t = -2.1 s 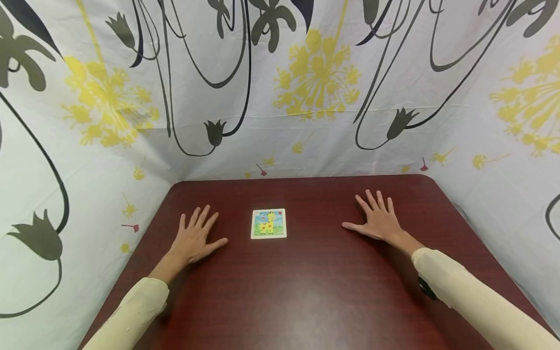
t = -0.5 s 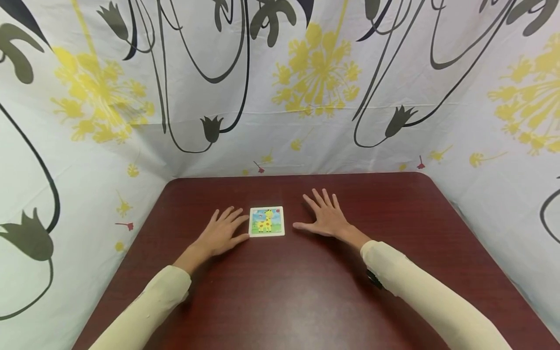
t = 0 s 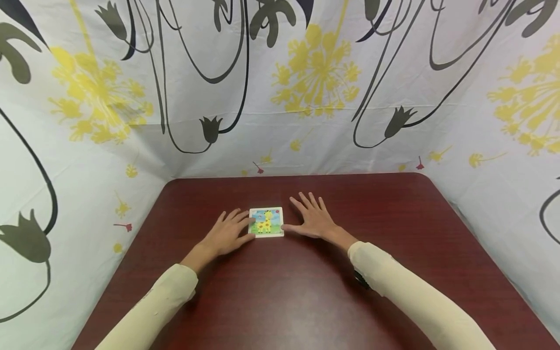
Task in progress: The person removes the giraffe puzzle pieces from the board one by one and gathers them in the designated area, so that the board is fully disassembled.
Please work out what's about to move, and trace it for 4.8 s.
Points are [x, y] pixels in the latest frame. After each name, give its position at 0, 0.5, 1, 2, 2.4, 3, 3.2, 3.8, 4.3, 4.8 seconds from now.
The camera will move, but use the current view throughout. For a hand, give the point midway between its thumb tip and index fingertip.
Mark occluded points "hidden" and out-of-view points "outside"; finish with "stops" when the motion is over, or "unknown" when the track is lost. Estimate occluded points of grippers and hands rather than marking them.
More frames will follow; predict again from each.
light blue and white corner puzzle piece: [256, 214] [256, 214] [256, 214] [256, 214] [256, 214] [256, 214] [259, 211] [285, 203] [290, 205] [292, 205]
right hand: [293, 212] [283, 215] [274, 214] [263, 215] [264, 215] [264, 210] [268, 206] [292, 200] [297, 202] [299, 200]

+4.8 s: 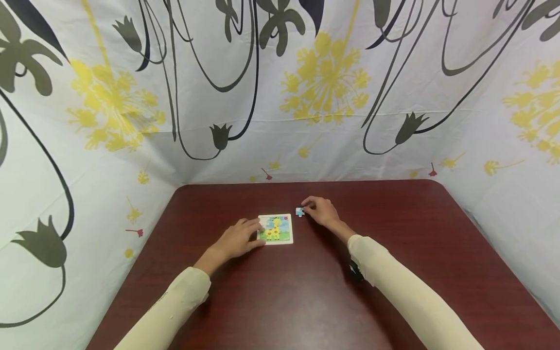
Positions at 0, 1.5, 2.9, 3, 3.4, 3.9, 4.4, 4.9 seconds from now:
giraffe head puzzle piece: [276, 220] [276, 220] [274, 220] [275, 220] [275, 219] [289, 213] [307, 208] [314, 211]
right hand: [308, 207] [279, 219] [275, 222] [276, 221] [280, 216] [294, 209] [312, 204] [320, 206]

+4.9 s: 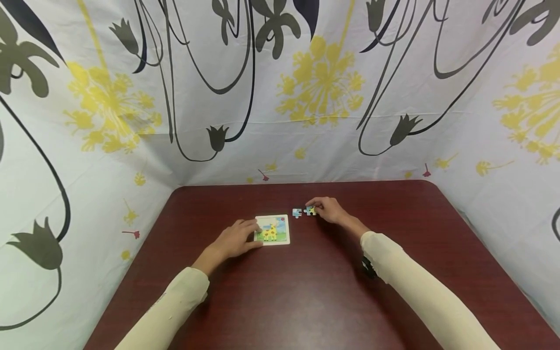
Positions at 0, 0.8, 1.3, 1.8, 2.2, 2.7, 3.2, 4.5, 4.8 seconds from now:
blue corner puzzle piece with red mark: [282, 220] [282, 220] [282, 220] [282, 220] [282, 220] [282, 221] [283, 220] [286, 215] [297, 210]
right hand: [316, 207] [316, 208] [307, 212] [294, 218] [286, 221] [283, 223] [283, 223] [291, 211] [301, 207]

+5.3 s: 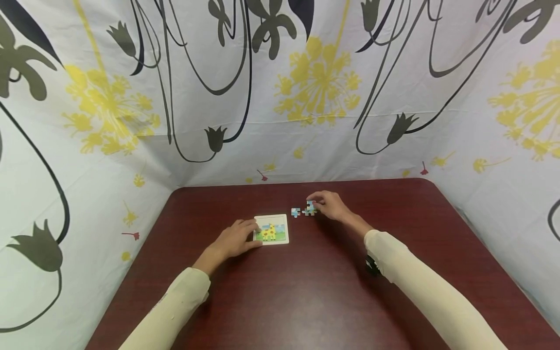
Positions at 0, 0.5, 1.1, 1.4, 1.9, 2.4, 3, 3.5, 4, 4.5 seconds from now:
blue corner puzzle piece with red mark: [311, 206] [321, 208] stops
right hand: [315, 202] [325, 204] [326, 206] [326, 207] [315, 208] [295, 215] [277, 222] [268, 227] stops

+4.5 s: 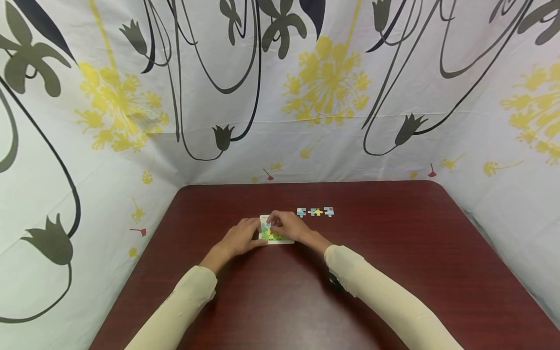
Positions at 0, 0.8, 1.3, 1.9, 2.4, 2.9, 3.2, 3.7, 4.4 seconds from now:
blue and green edge puzzle piece: [265, 228] [265, 227] [266, 226] [273, 222] [294, 215] [302, 220] stops
right hand: [274, 226] [275, 225] [276, 223] [281, 218] [303, 213] [311, 217] [311, 218] [306, 218] [285, 223]

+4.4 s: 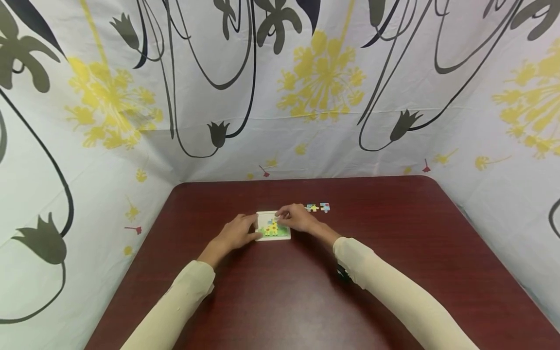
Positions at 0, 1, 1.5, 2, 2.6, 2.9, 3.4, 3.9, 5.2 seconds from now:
yellow giraffe body puzzle piece: [273, 227] [273, 226] [273, 224] [275, 224] [291, 217] [300, 217] [313, 219] [315, 219] hidden
right hand: [282, 220] [278, 224] [278, 219] [279, 216] [297, 210] [306, 210] [320, 213] [320, 213] [292, 219]

